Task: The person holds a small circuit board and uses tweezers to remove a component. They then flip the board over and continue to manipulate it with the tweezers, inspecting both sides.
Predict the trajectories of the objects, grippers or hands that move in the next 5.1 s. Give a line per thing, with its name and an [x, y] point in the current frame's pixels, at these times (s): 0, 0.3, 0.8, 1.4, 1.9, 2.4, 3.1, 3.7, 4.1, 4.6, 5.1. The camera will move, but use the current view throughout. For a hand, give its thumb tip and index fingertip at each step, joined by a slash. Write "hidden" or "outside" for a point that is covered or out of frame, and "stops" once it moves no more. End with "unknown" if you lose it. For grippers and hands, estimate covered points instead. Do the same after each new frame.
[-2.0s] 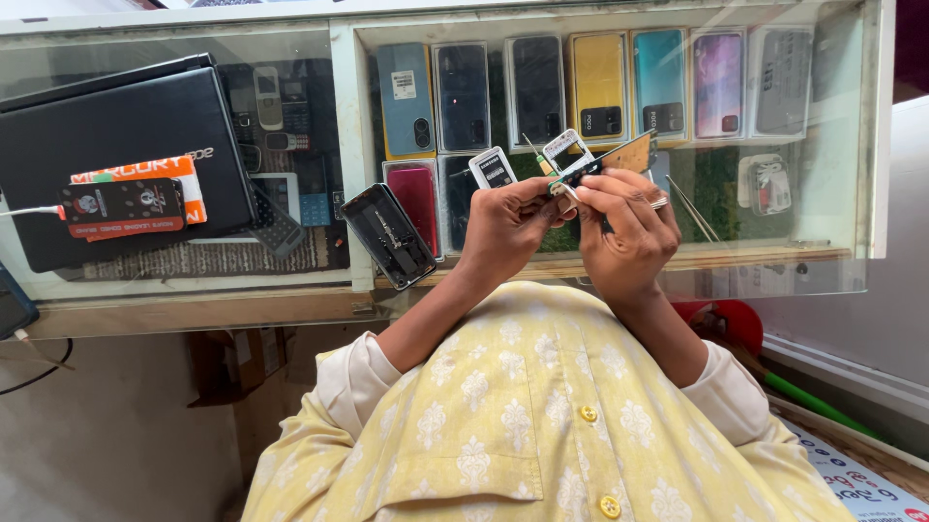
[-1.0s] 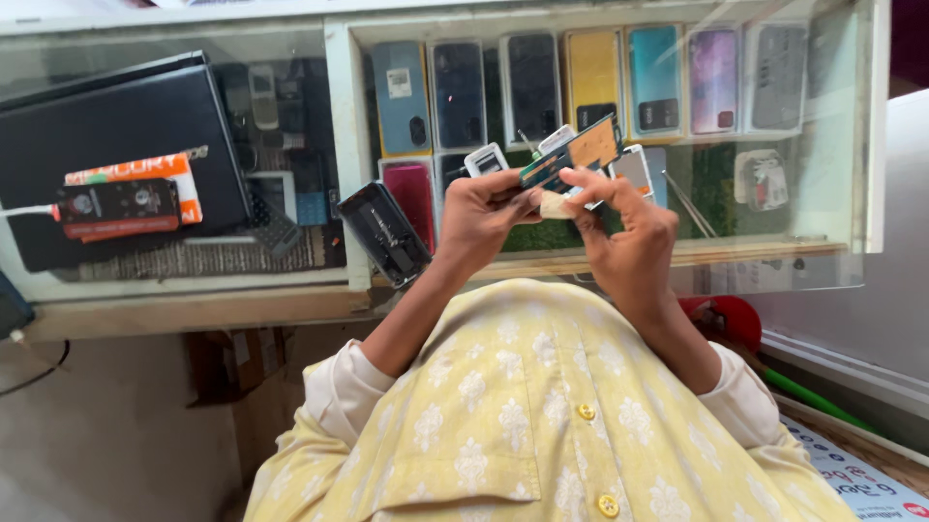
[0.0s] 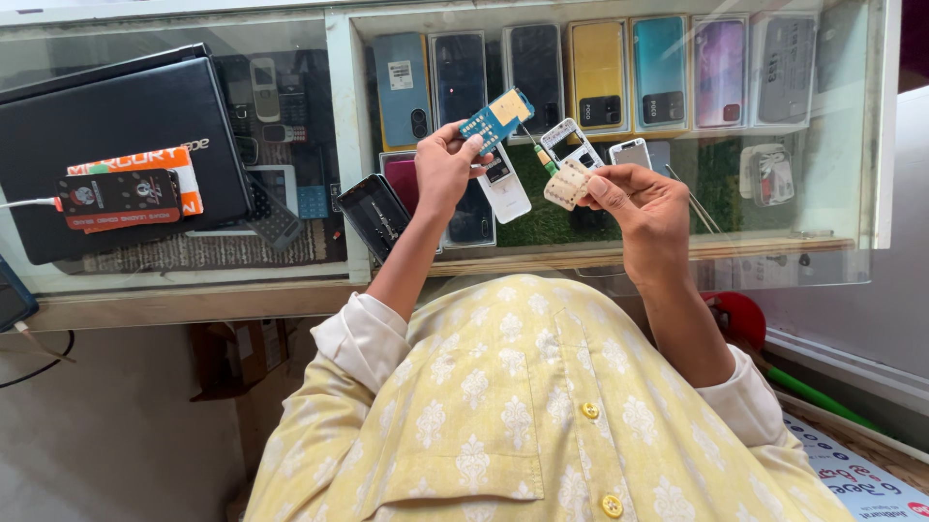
white keypad membrane: [569, 184] [577, 173] [572, 183] [582, 186] [586, 196] [571, 192] [567, 200] [565, 198] [563, 209] [559, 220] [550, 216]
left hand: [484, 128]/[482, 111] [477, 133]/[452, 109] [526, 165]/[539, 165] [560, 196]/[562, 179] [562, 209]/[574, 185] [567, 203]/[568, 208] [565, 204]/[567, 200] [562, 205]/[564, 204] [563, 218]/[558, 221] [551, 230]/[551, 228] [484, 124]/[478, 114]
right hand: [594, 181]/[590, 174] [597, 184]/[601, 169] [607, 185]/[596, 178] [646, 168]/[615, 142] [612, 189]/[606, 165] [590, 200]/[604, 171] [599, 197]/[591, 181] [578, 206]/[584, 180] [573, 212]/[573, 200] [564, 219]/[566, 205] [558, 212]/[562, 209]

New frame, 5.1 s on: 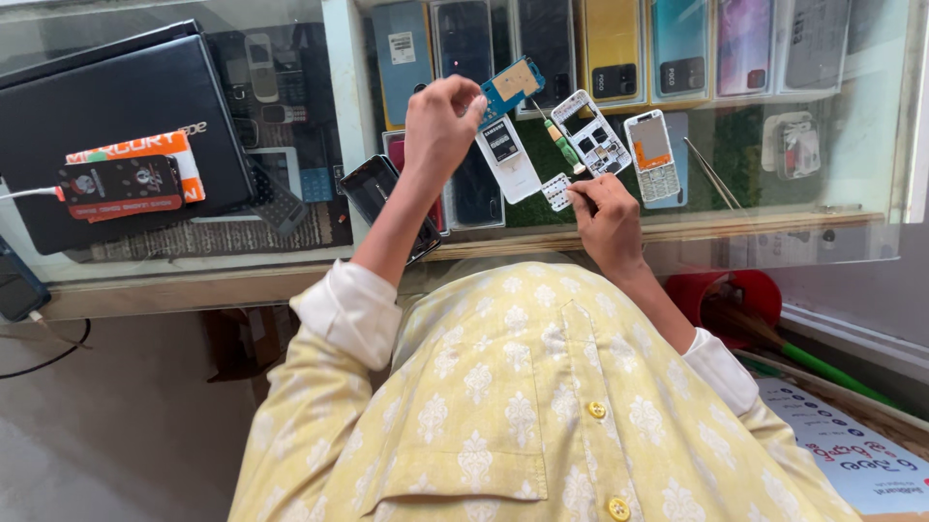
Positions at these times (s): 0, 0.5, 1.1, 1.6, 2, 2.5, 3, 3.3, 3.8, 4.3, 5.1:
blue-green phone circuit board: [502, 93] [502, 99] [566, 105] [575, 141] [576, 153] [574, 147] [550, 165] [508, 160] [483, 167] [516, 175] [572, 218]
left hand: [489, 96]/[482, 85] [503, 108]/[483, 88] [559, 130]/[536, 150] [556, 160]/[549, 179] [568, 176]/[549, 186] [569, 174]/[548, 184] [559, 170]/[552, 130] [490, 149]/[515, 125] [454, 153]/[513, 127] [485, 155]/[551, 136] [545, 214]/[600, 182]
right hand: [567, 188]/[572, 184] [587, 182]/[585, 175] [602, 152]/[587, 158] [624, 177]/[605, 192] [615, 175]/[603, 194] [610, 164]/[600, 191] [564, 198]/[574, 188] [592, 180]/[597, 180] [618, 186]/[625, 183] [628, 186]/[632, 186] [616, 167]/[622, 154]

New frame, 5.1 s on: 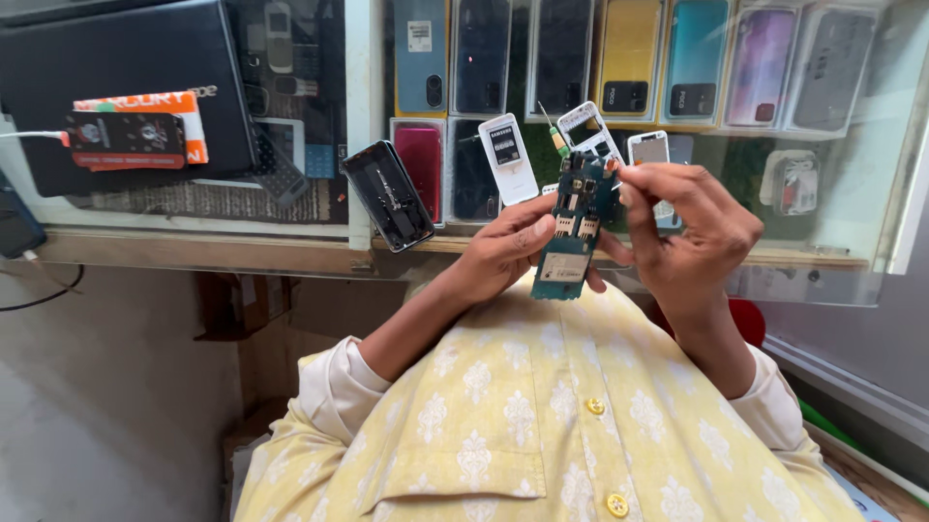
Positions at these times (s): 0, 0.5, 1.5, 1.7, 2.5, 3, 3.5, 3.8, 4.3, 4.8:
blue-green phone circuit board: [573, 226] [567, 235] [560, 231] [556, 232] [568, 229] [575, 225] [576, 220] [567, 217] [554, 214] [528, 195]
left hand: [548, 217]/[607, 192] [554, 226]/[600, 213] [541, 193]/[586, 223] [536, 190]/[582, 230] [550, 216]/[595, 202] [563, 240]/[590, 208] [565, 237]/[590, 191] [554, 219]/[590, 190] [533, 195]/[578, 217] [498, 180]/[553, 191]
right hand: [625, 179]/[632, 168] [603, 194]/[608, 183] [607, 190]/[609, 180] [610, 196]/[614, 189] [622, 189]/[609, 161] [625, 191]/[582, 179] [628, 193]/[571, 169] [627, 170]/[585, 158] [624, 151]/[614, 159] [634, 149]/[643, 145]

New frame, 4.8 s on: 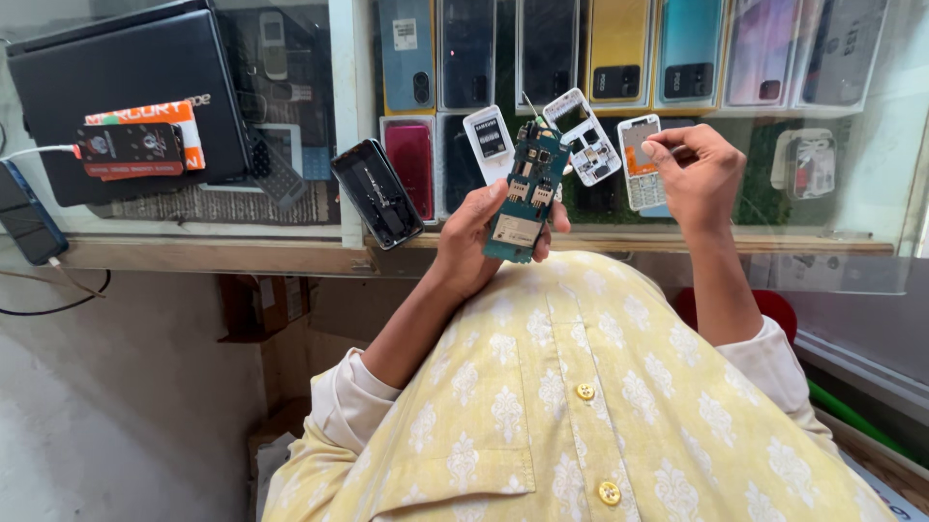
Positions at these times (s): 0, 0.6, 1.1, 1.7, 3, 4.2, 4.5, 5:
blue-green phone circuit board: [527, 191] [529, 198] [540, 192] [606, 220] [583, 220] [582, 218] [594, 218] [570, 185]
left hand: [495, 177]/[554, 187] [495, 180]/[558, 184] [499, 169]/[571, 183] [561, 183]/[637, 196] [544, 185]/[609, 203] [552, 187]/[608, 207] [567, 201]/[620, 193] [558, 184]/[592, 147]
right hand: [645, 139]/[654, 135] [679, 131]/[670, 127] outside [712, 131]/[695, 125] [665, 168]/[659, 164] [658, 168]/[655, 161] [648, 159]/[644, 150] [654, 161]/[653, 156]

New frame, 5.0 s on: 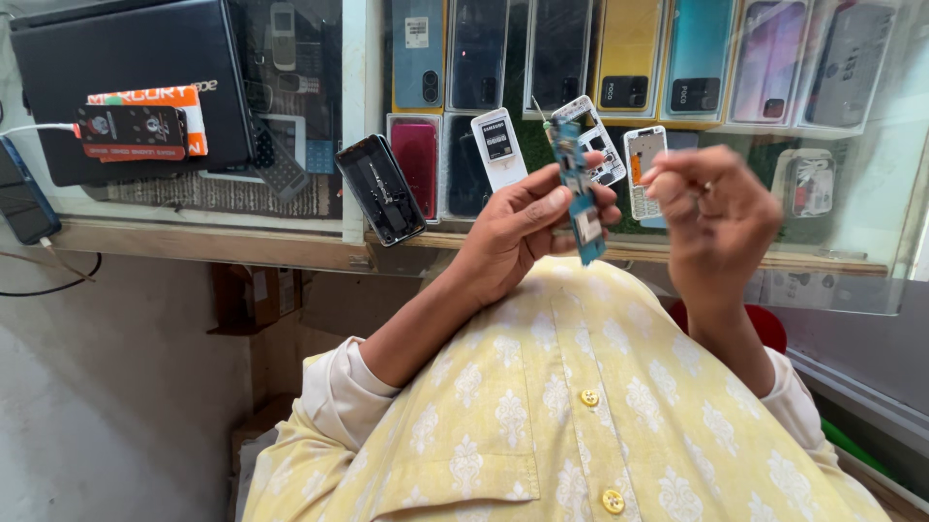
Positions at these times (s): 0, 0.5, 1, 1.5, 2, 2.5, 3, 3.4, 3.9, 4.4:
blue-green phone circuit board: [576, 191] [557, 168] [533, 165] [541, 167] [553, 116] [564, 124] [554, 119] [556, 117] [553, 121] [563, 110]
metal tweezers: [709, 193] [709, 193] [709, 177] [709, 168] [843, 121] [743, 245] [693, 239] [685, 231] [699, 242] [723, 253]
left hand: [566, 190]/[599, 156] [555, 181]/[569, 137] [529, 170]/[540, 128] [518, 165]/[543, 129] [541, 125]/[549, 81] [558, 139]/[560, 86] [550, 132]/[549, 83] [569, 145]/[557, 77] [565, 147]/[554, 82] [582, 137]/[577, 68]
right hand: [660, 172]/[659, 167] [591, 221]/[592, 205] [680, 176]/[686, 167] [711, 171]/[720, 176] [797, 113]/[807, 93] [674, 198]/[702, 172] [636, 182]/[650, 167] [629, 184]/[647, 164] [638, 192]/[657, 168] [665, 193]/[688, 173]

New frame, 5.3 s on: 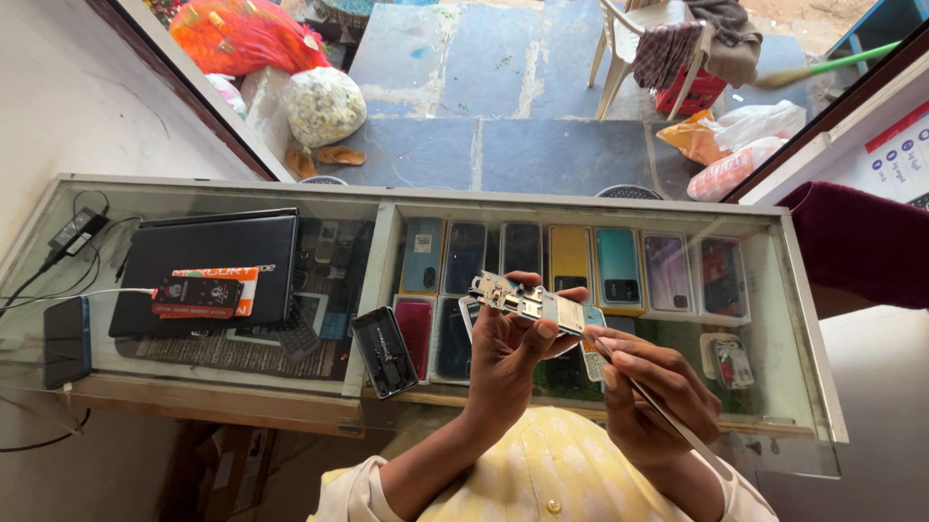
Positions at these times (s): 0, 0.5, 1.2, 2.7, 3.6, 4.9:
blue-green phone circuit board: [531, 304] [521, 305] [556, 300] [539, 307] stops
left hand: [546, 324]/[537, 280] [535, 324]/[519, 280] [572, 320]/[560, 276] [558, 327]/[544, 281] stops

